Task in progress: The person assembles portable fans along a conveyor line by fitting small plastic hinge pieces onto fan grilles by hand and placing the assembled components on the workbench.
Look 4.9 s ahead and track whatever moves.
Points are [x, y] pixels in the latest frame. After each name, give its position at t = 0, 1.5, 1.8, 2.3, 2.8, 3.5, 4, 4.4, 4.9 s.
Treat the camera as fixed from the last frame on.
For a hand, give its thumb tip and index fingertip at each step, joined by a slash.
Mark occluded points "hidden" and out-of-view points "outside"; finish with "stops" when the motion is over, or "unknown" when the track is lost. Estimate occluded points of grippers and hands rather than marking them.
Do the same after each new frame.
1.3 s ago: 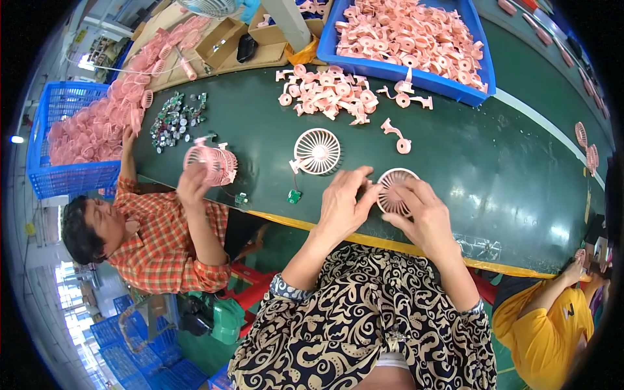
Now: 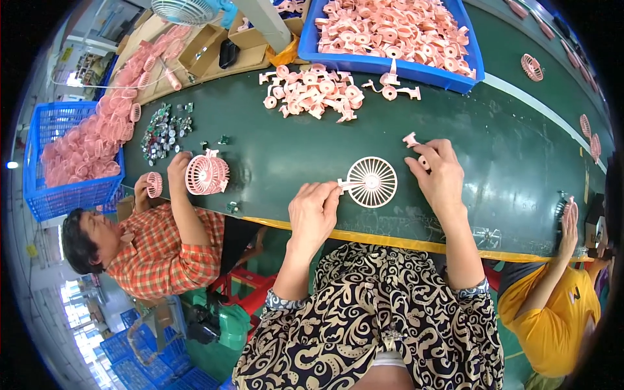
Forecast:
pink round fan grille: [371, 181] [384, 196] [386, 194] [467, 186] [528, 188] [528, 188] [528, 188] [528, 188] hidden
pink round fan grille: [204, 175] [204, 175] [204, 175] [204, 175] [258, 167] [299, 157] [384, 194] [386, 195] [390, 196]
pink round fan grille: hidden hidden hidden hidden [266, 168] [303, 160] stops
pink plastic hinge piece: [418, 152] [373, 194] [405, 186] [453, 175] [529, 176] [529, 176] [529, 176] hidden hidden
pink plastic hinge piece: [400, 93] [400, 93] [400, 93] [400, 93] [400, 93] [418, 163] [458, 179] [436, 181] [375, 189]
left hand: [337, 189]/[335, 185] [357, 191]/[348, 182] [365, 188]/[348, 166] [246, 152]/[213, 148] [242, 180]/[237, 172] [311, 183]/[275, 139] [382, 218]/[366, 171] [354, 207]/[351, 181] [353, 195]/[351, 192]
right hand: [411, 161]/[417, 149] [383, 202]/[385, 195] [383, 204]/[386, 193] [457, 202]/[469, 182] [447, 152]/[453, 139] [418, 164]/[415, 151] [465, 176]/[470, 166] [436, 190]/[445, 176] [383, 195]/[390, 181]

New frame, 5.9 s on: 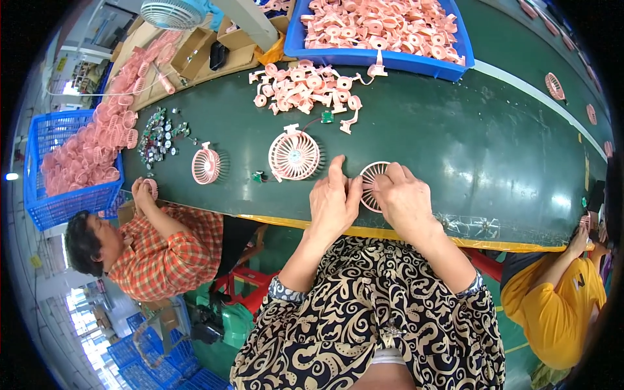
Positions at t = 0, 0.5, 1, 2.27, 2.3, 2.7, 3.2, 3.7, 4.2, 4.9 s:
pink round fan grille: [380, 186] [455, 176] [557, 189] [557, 189] [557, 189] hidden hidden hidden hidden hidden
pink round fan grille: [293, 155] [293, 155] [300, 155] [393, 193] [392, 193] [393, 197] [396, 200] [395, 199] [416, 198] [538, 184]
pink round fan grille: hidden hidden hidden [302, 156] [302, 156] [302, 156] [302, 156] [302, 156] [302, 156] [354, 179]
pink plastic hinge piece: [407, 175] [442, 165] [531, 155] hidden hidden hidden hidden hidden hidden hidden
pink plastic hinge piece: [353, 113] [353, 113] [353, 113] [420, 144] [419, 145] [433, 151] [384, 199] [382, 198] [401, 193] [536, 174]
left hand: [359, 181]/[342, 159] [318, 174]/[322, 159] [274, 171]/[282, 156] [360, 200]/[365, 171] [359, 199]/[362, 172] [361, 195]/[358, 187] [361, 198]/[361, 193] [371, 196]/[365, 184] [375, 195]/[363, 168] [371, 201]/[338, 158]
right hand: [378, 191]/[383, 187] [447, 196]/[458, 178] [388, 131]/[376, 113] [419, 152]/[421, 143] [422, 153]/[424, 144] [437, 160]/[443, 145] [393, 206]/[400, 193] [393, 204]/[398, 199] [407, 222]/[417, 194] [375, 106]/[371, 86]

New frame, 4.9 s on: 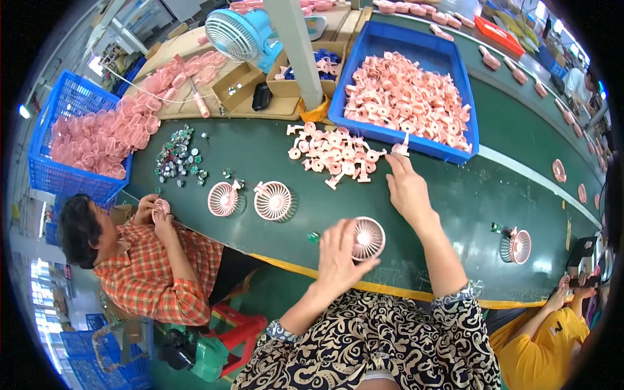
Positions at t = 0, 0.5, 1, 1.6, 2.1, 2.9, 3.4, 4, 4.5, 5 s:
pink round fan grille: [364, 239] [373, 248] [362, 244] [372, 246] [378, 251] [379, 252] [380, 254] [387, 256] stops
pink plastic hinge piece: [375, 155] [411, 196] [470, 328] hidden hidden hidden hidden hidden hidden hidden
pink plastic hinge piece: [403, 144] [403, 144] [403, 144] [403, 144] [405, 146] [427, 204] [433, 210] [378, 254] [372, 255] [410, 250]
left hand: [375, 260]/[354, 219] [356, 269]/[351, 226] [336, 245]/[345, 224] [346, 243]/[344, 233] [353, 249]/[348, 244] [349, 248]/[349, 243] [348, 250]/[347, 250] [354, 252]/[354, 252] [356, 251]/[354, 250] [368, 247]/[360, 228]
right hand: [391, 178]/[390, 160] [404, 207]/[405, 198] [463, 329]/[465, 325] [448, 282]/[450, 277] [406, 143]/[406, 121] [426, 219]/[432, 214] [438, 216]/[439, 208] [387, 259]/[393, 250] [381, 260]/[385, 255] [382, 259]/[386, 255]

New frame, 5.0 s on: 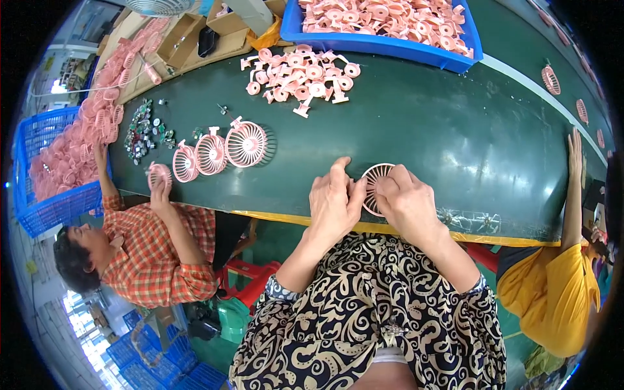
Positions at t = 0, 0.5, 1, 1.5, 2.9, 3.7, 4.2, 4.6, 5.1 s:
pink round fan grille: [384, 189] [382, 190] [498, 172] [511, 171] stops
pink round fan grille: [246, 144] [246, 144] [263, 141] [335, 163] [368, 182] stops
pink plastic hinge piece: [410, 179] [452, 171] [489, 164] [505, 164] stops
pink plastic hinge piece: [309, 99] [309, 99] [309, 99] [305, 100] [359, 179] [353, 182] [348, 181] [349, 181] [353, 186]
left hand: [360, 180]/[348, 159] [365, 180]/[355, 166] [294, 165]/[278, 146] [301, 174]/[310, 155] [333, 177]/[330, 175] [329, 182]/[327, 179] [352, 183]/[333, 162] [348, 182]/[339, 169] [333, 192]/[332, 173]
right hand: [381, 192]/[384, 187] [376, 200]/[382, 182] [480, 182]/[492, 170] [341, 112]/[326, 93] [367, 184]/[375, 169] [364, 189]/[369, 177] [365, 187]/[373, 183] [366, 188]/[369, 181] [368, 193]/[369, 181]

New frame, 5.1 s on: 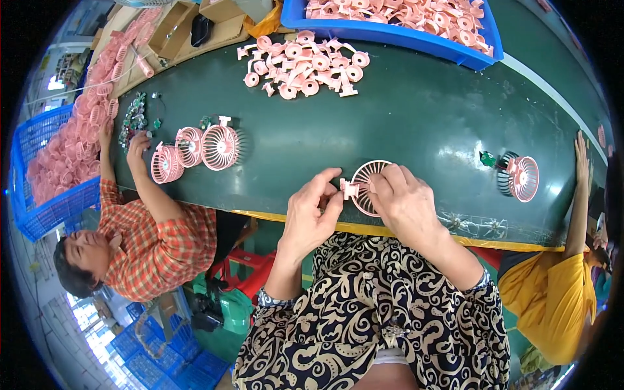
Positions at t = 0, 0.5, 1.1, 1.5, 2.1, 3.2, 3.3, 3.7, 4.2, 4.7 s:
left hand: [338, 192]/[338, 172] [340, 194]/[339, 189] [336, 189]/[333, 189] [344, 187]/[335, 181] [353, 184]/[346, 174] [355, 188]/[351, 179] [355, 188]/[351, 179] [357, 193]/[352, 179] [356, 192]/[346, 174] [351, 189]/[346, 179]

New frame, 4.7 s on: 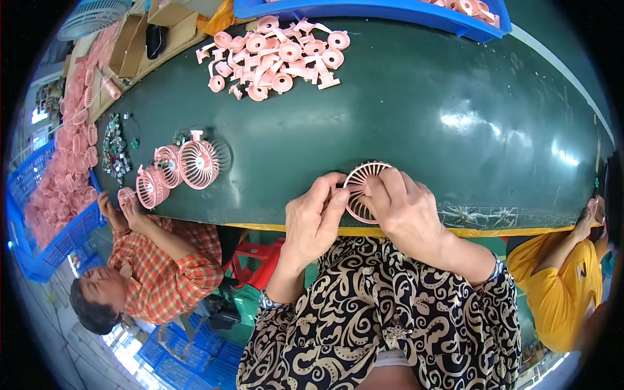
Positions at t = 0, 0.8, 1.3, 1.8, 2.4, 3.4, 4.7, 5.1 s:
pink round fan grille: [371, 192] [366, 194] [367, 192] [371, 191] [372, 192] [371, 201] [387, 206] [384, 198]
pink plastic hinge piece: [351, 191] [351, 191] [349, 191] [390, 180] [416, 138] stops
pink plastic hinge piece: hidden hidden hidden hidden hidden [363, 66] [448, 184] [447, 199]
left hand: [346, 191]/[340, 179] [341, 192]/[333, 183] [340, 192]/[334, 181] [333, 205]/[331, 188] [337, 195]/[330, 193] [331, 197]/[327, 197] [358, 205]/[355, 192] [372, 201]/[371, 191]
right hand: [369, 198]/[374, 183] [366, 198]/[374, 187] [373, 198]/[374, 186] [392, 176]/[403, 165] [404, 100]/[410, 86] [400, 72]/[397, 62] [459, 178]/[471, 162] [401, 221]/[407, 206]

